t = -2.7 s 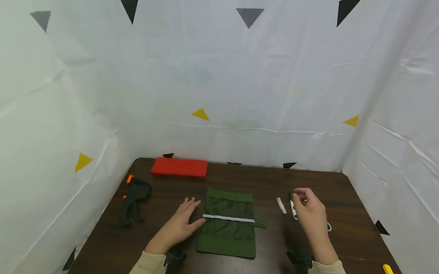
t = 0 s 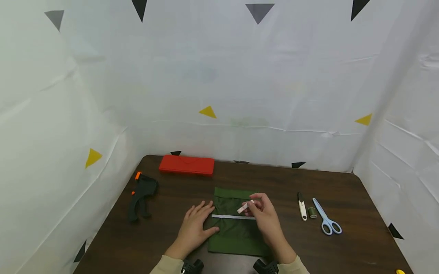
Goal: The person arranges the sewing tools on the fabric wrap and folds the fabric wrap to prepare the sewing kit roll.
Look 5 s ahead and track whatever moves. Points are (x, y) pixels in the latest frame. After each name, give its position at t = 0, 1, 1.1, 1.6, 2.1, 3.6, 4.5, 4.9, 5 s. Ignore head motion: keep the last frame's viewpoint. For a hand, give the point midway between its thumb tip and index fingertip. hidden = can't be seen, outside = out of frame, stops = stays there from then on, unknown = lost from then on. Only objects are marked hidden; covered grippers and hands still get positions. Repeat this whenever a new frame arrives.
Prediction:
small pink seam ripper: (245, 207) (222, 207) (222, 207) (222, 207) (222, 206) (223, 208) (220, 212) stops
right hand: (249, 197) (227, 198) (226, 199) (225, 199) (225, 198) (223, 203) stops

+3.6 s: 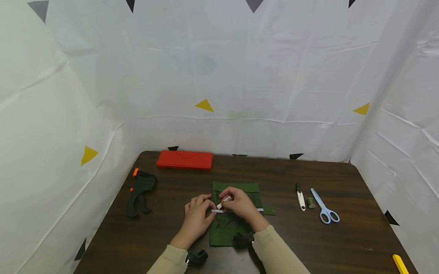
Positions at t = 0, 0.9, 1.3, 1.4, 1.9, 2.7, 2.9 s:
small pink seam ripper: (223, 202) (220, 206) (218, 205) (218, 208) stops
right hand: (223, 197) (221, 195) (221, 197) (221, 198) (221, 200) (231, 196) (243, 190)

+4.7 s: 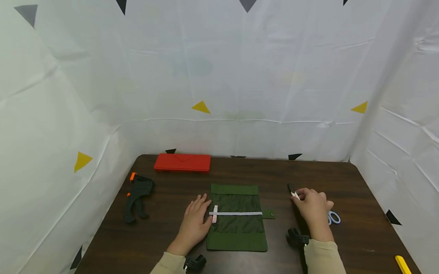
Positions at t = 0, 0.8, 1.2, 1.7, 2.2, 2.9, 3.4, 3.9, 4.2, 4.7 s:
white thread snips with dark blades: (295, 195) (294, 187) (282, 184) (251, 195) (232, 197) stops
right hand: (292, 192) (296, 183) (282, 179) (256, 182) (240, 186) (238, 190) stops

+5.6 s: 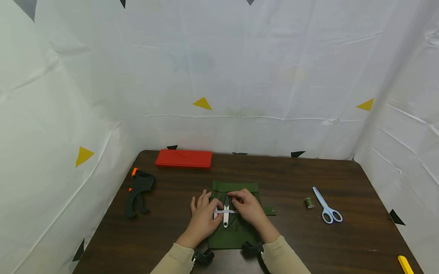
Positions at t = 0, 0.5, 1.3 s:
right hand: (231, 194) (231, 195) (240, 188)

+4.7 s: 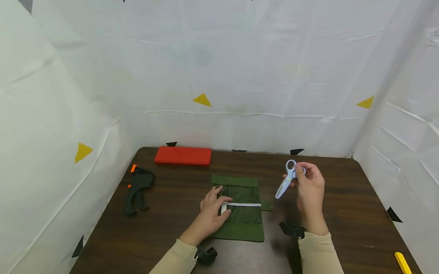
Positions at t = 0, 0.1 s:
light blue scissors: (289, 178) (274, 181)
right hand: (293, 164) (279, 167)

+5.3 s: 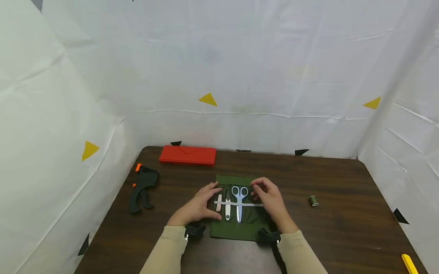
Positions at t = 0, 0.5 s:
right hand: (253, 183) (286, 182)

